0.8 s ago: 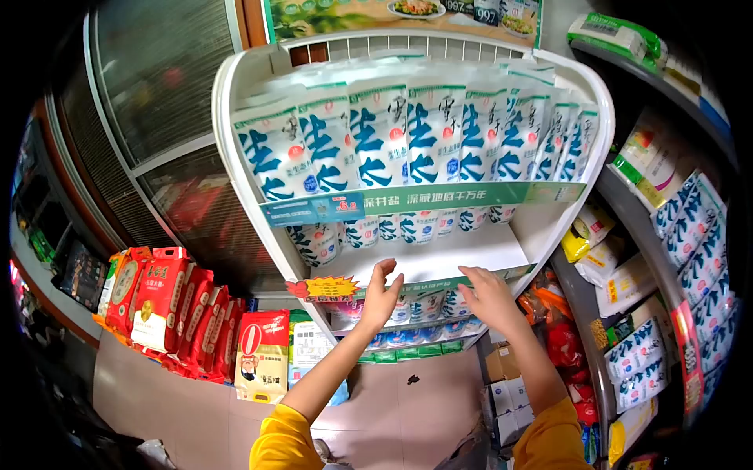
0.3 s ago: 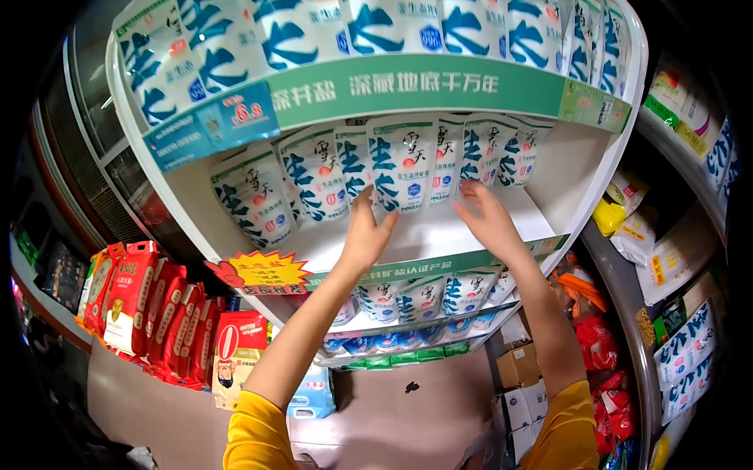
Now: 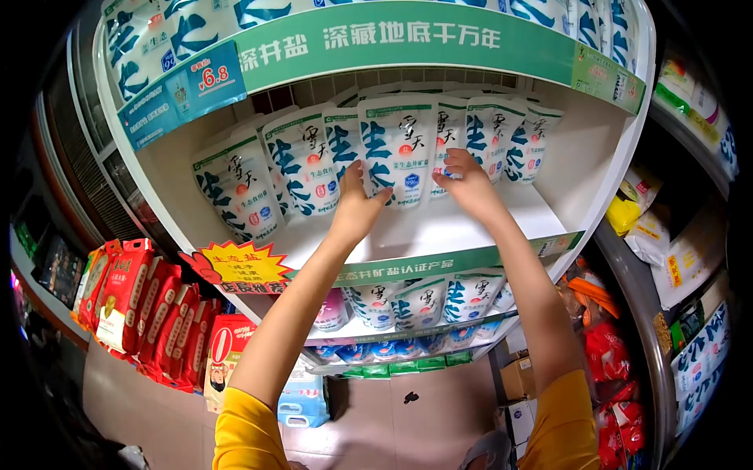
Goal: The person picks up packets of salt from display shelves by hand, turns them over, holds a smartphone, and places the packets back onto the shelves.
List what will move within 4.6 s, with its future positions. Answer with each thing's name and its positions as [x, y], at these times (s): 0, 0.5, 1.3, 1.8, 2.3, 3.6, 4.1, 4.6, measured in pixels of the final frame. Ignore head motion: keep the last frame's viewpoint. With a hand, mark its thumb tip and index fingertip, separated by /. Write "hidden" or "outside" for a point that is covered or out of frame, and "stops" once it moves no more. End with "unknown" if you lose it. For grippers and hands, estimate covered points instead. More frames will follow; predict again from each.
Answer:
white and teal salt packet: [397, 150] [402, 150] [466, 137] hidden hidden hidden hidden [727, 283]
left hand: [389, 191]/[357, 163] [394, 187]/[372, 171] [421, 201]/[398, 178] [703, 329]/[658, 308] unknown
right hand: [434, 176]/[448, 154] [415, 182]/[425, 159] [464, 213]/[460, 197] unknown

